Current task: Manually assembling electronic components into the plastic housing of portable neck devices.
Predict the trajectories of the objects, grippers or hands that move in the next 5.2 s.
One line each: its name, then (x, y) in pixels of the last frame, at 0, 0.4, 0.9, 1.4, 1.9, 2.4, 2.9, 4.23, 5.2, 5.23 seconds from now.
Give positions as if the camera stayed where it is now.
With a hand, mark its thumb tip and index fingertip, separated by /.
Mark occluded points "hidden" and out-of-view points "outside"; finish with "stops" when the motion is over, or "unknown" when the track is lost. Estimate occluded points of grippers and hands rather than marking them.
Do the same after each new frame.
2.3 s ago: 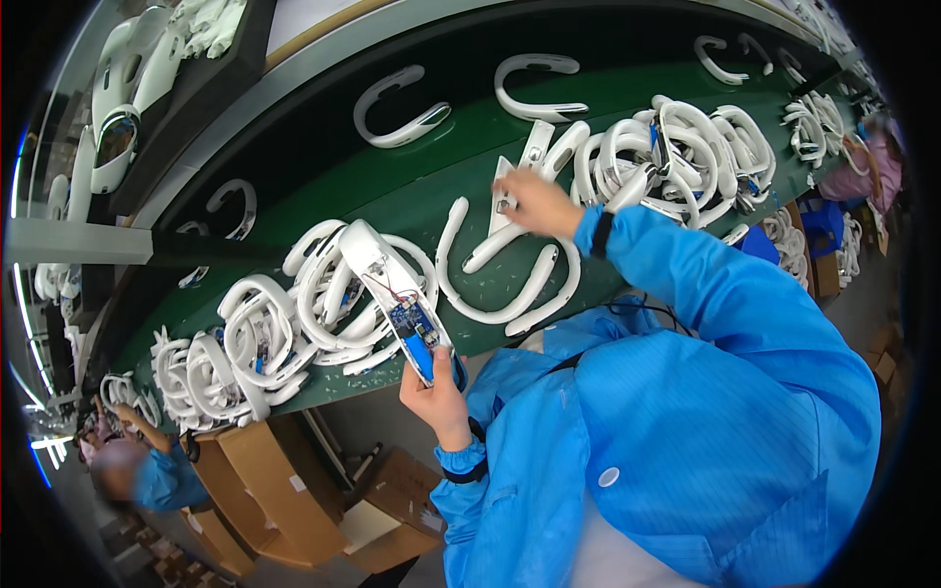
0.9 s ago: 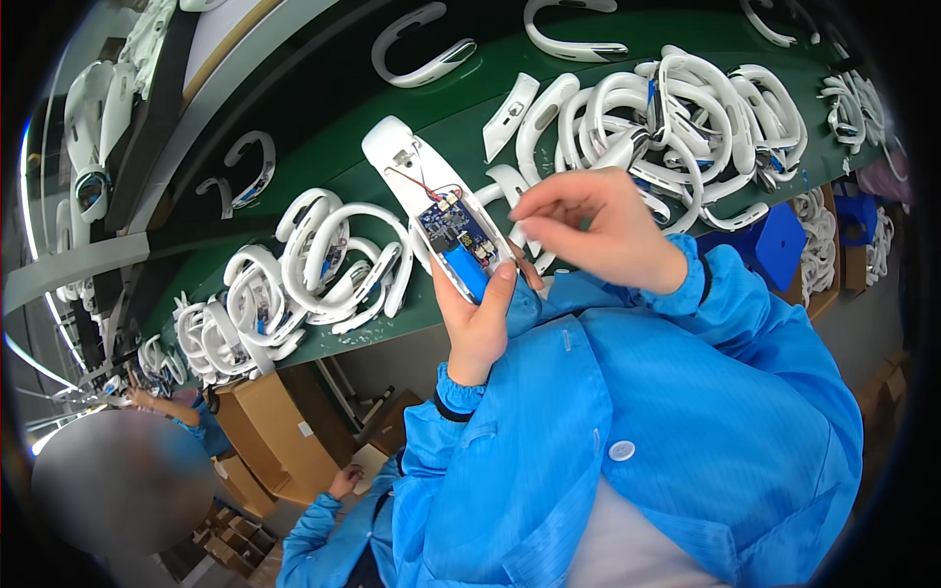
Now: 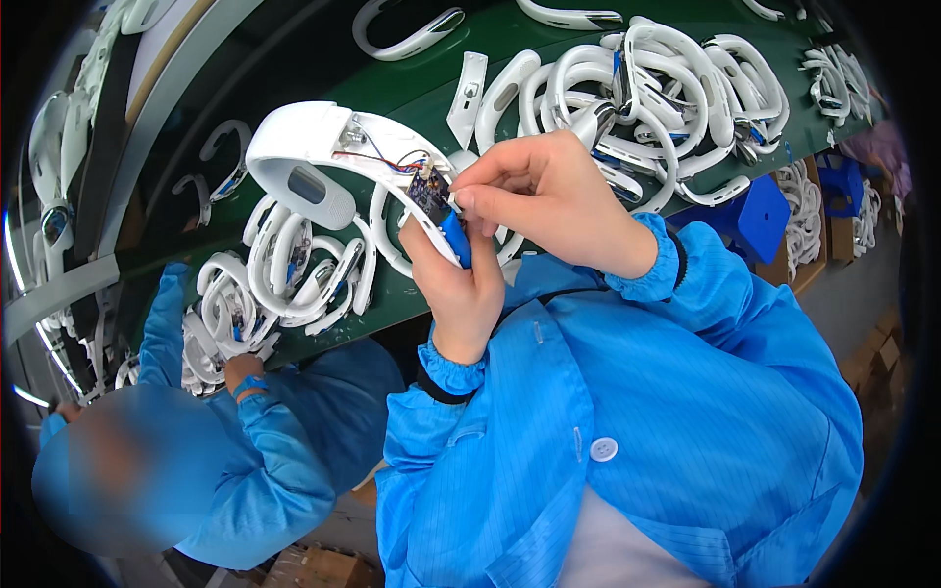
white neck device with circuit board and blue battery: (385, 165) (387, 165) (377, 169) (371, 177) (369, 182) (375, 180) (359, 184) (391, 206) (409, 219) (408, 221)
small white plastic button: (454, 201) (458, 201) (443, 206) (434, 208) (433, 217) (439, 212) hidden hidden hidden hidden
left hand: (476, 218)/(437, 198) (473, 222)/(431, 195) (460, 227)/(419, 199) (457, 234)/(415, 203) (455, 237)/(412, 209) (462, 238)/(415, 208) (444, 228)/(400, 207) (452, 244)/(423, 207) (401, 244)/(434, 207) (396, 245)/(431, 202)
right hand: (469, 202)/(458, 200) (469, 198)/(461, 196) (453, 199)/(444, 201) (449, 201)/(435, 198) (439, 207)/(432, 207) (450, 206)/(437, 206) (452, 211)/(452, 199) (474, 186)/(462, 180) (411, 193)/(392, 199) (411, 193)/(391, 200)

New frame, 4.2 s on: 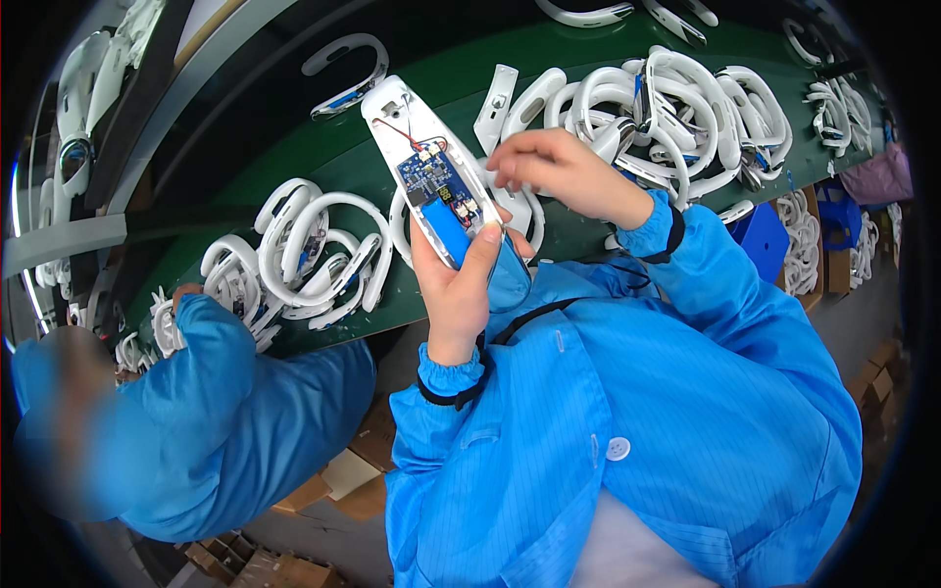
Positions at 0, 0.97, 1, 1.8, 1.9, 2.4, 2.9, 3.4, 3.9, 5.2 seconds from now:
white neck device with circuit board and blue battery: (434, 184) (454, 194) (453, 195) (441, 202) (439, 202) (444, 197) (447, 198) (455, 197) (446, 200) (437, 204)
left hand: (490, 224)/(463, 189) (446, 215)/(476, 188) (441, 216)/(473, 183) (415, 228)/(443, 175) (418, 226)/(444, 180) (406, 235)/(439, 180) (429, 234)/(458, 183) (444, 233)/(455, 176) (424, 234)/(445, 174) (410, 225)/(443, 185)
right hand: (511, 177)/(497, 172) (464, 165)/(439, 174) (464, 165)/(438, 174) (489, 224)/(468, 209) (485, 225)/(462, 210) (482, 221)/(454, 163) (481, 229)/(448, 178) (491, 230)/(463, 188) (494, 236)/(462, 183) (503, 69)/(498, 54)

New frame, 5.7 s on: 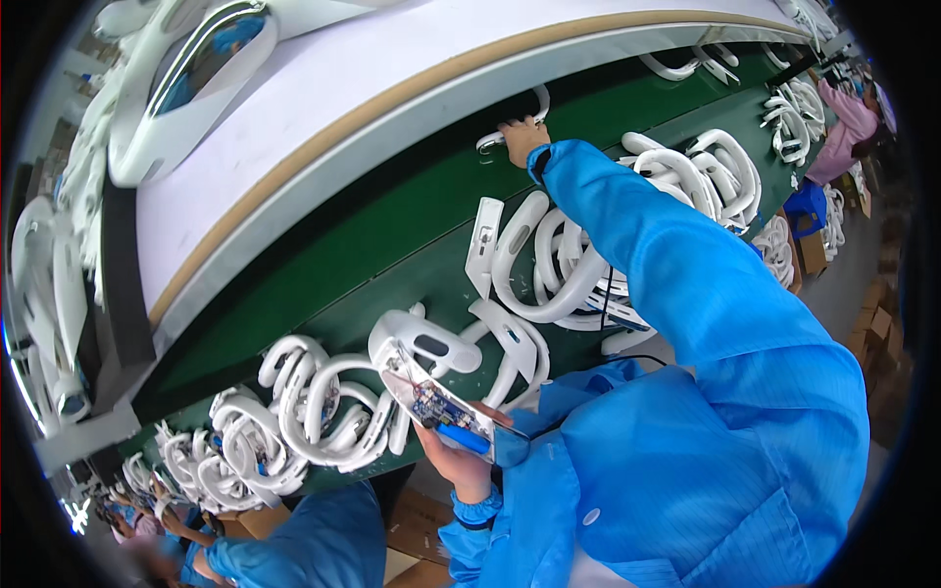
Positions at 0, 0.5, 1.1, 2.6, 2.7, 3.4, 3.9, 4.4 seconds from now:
white neck device with circuit board and blue battery: (431, 394) (421, 376) (441, 416) (438, 405) (440, 406) (432, 410) (437, 392) (464, 407)
white curved cover plate with slot: (482, 244) (482, 244) (482, 244) (482, 244) (482, 244) (482, 244) (447, 198) (510, 362)
white neck device with circuit board and blue battery: (518, 121) (536, 118) (714, 139) (722, 162) (722, 159) (723, 160) hidden hidden
left hand: (414, 431)/(470, 406) (404, 412)/(443, 386) (422, 452)/(459, 413) (415, 441)/(441, 408) (420, 440)/(445, 405) (418, 442)/(440, 404) (413, 422)/(461, 388) (430, 435)/(477, 387)
right hand: (507, 140)/(499, 127) (507, 163)/(504, 142) (663, 170)/(678, 146) (714, 190)/(713, 176) (716, 188)/(717, 172) (484, 210)/(462, 185) (456, 190)/(453, 178) (548, 379)/(554, 370)

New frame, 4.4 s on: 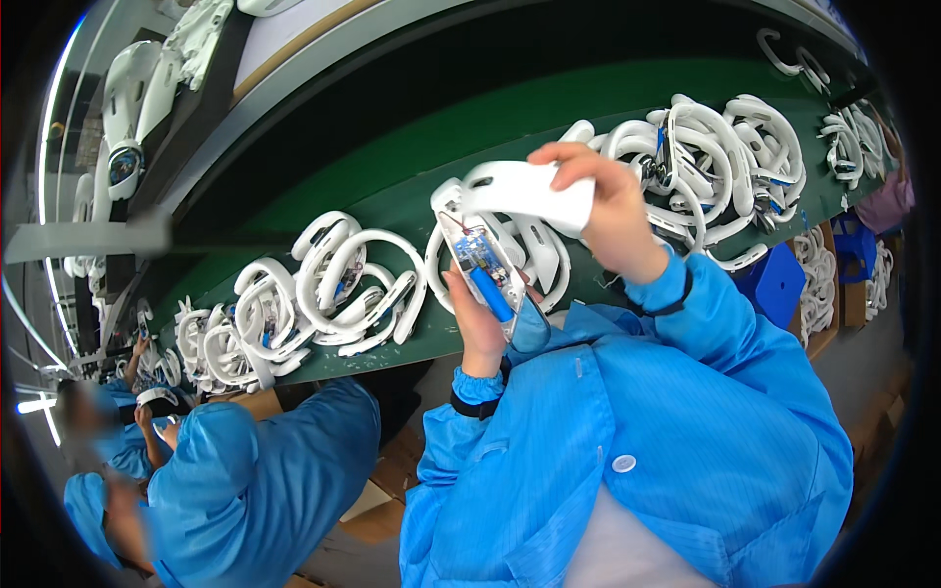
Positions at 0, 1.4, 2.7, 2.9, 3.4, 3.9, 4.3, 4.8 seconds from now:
white neck device with circuit board and blue battery: (478, 257) (473, 308) (459, 297) (438, 281) (417, 276) (424, 260) (396, 250) (373, 266)
white curved cover plate with slot: (526, 194) (510, 313) (454, 331) (450, 325) (441, 312) (407, 280) (377, 273) (364, 283)
left hand: (437, 272)/(496, 246) (518, 328)/(496, 273) (464, 323)/(475, 258) (440, 334)/(456, 266) (431, 330)/(438, 284) (424, 322)/(380, 282) (409, 321)/(347, 272) (398, 323)/(345, 274)
right hand: (557, 202)/(562, 187) (485, 257)/(478, 247) (460, 272)/(430, 256) (485, 249)/(451, 208) (456, 241)/(399, 264) (431, 245)/(396, 247) (384, 267)/(379, 233) (370, 277)/(361, 252)

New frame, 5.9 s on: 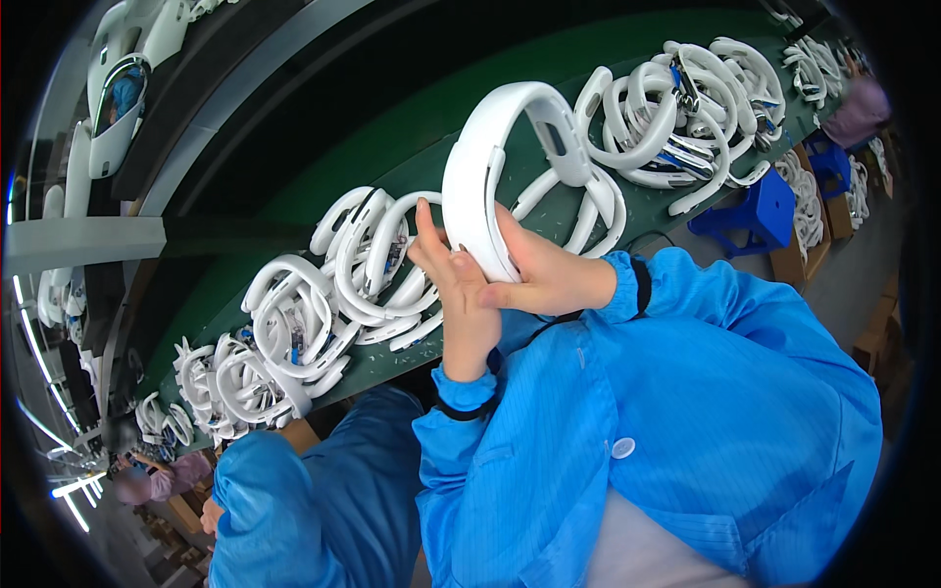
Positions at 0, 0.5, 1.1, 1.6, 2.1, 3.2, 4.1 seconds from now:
white neck device with circuit board and blue battery: (485, 169) (457, 181) (490, 197) (487, 193) (487, 186) (509, 167) (483, 199)
white curved cover plate with slot: (470, 213) (455, 249) (485, 264) (484, 257) (483, 245) (502, 218) (491, 259)
left hand: (467, 238)/(415, 204) (401, 194)/(454, 217) (443, 176)/(493, 220) (433, 171)/(493, 207) (430, 186)/(492, 185) (506, 251)/(463, 210) (539, 284)/(472, 238)
right hand: (481, 295)/(458, 195) (511, 315)/(466, 258) (492, 293)/(499, 291) (495, 281)/(490, 289) (493, 242)/(502, 290) (514, 146)/(475, 191) (501, 282)/(467, 214)

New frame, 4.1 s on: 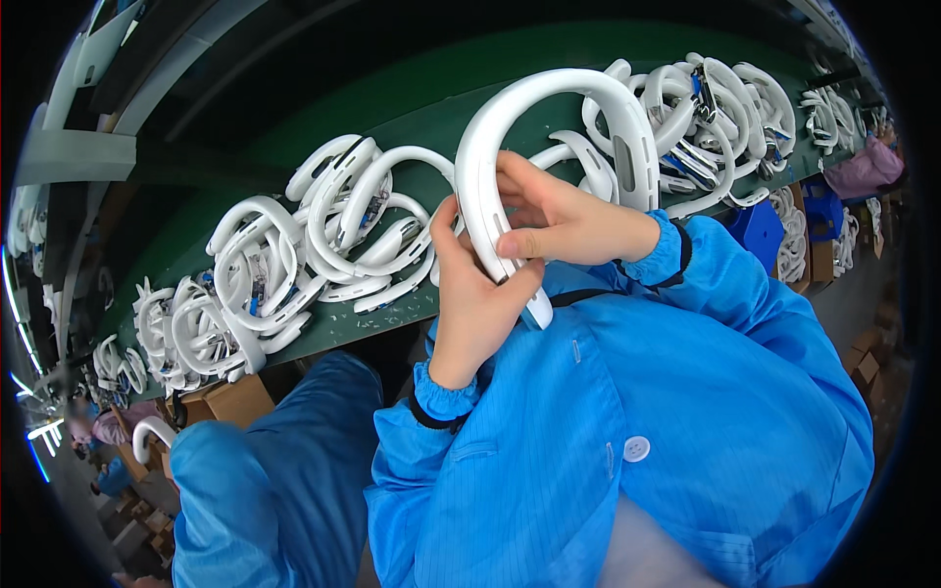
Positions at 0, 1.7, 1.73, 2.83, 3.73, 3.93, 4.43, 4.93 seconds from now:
white neck device with circuit board and blue battery: (488, 154) (512, 178) (512, 182) (549, 157) (583, 139) (616, 152) (607, 98) (592, 104)
white curved cover plate with slot: (485, 220) (499, 240) (499, 240) (553, 237) (597, 215) (627, 196) (649, 159) (632, 161)
left hand: (533, 256)/(466, 196) (536, 279)/(495, 257) (536, 280)/(498, 258) (494, 142)/(510, 144) (551, 127)/(535, 132) (532, 146)/(550, 136) (606, 151)/(606, 140) (592, 153)/(590, 132)
right hand: (496, 246)/(466, 169) (507, 251)/(493, 184) (507, 258)/(493, 186) (586, 294)/(533, 215) (621, 191)/(578, 220) (625, 198)/(586, 192) (650, 68)/(642, 118) (636, 84)/(612, 117)

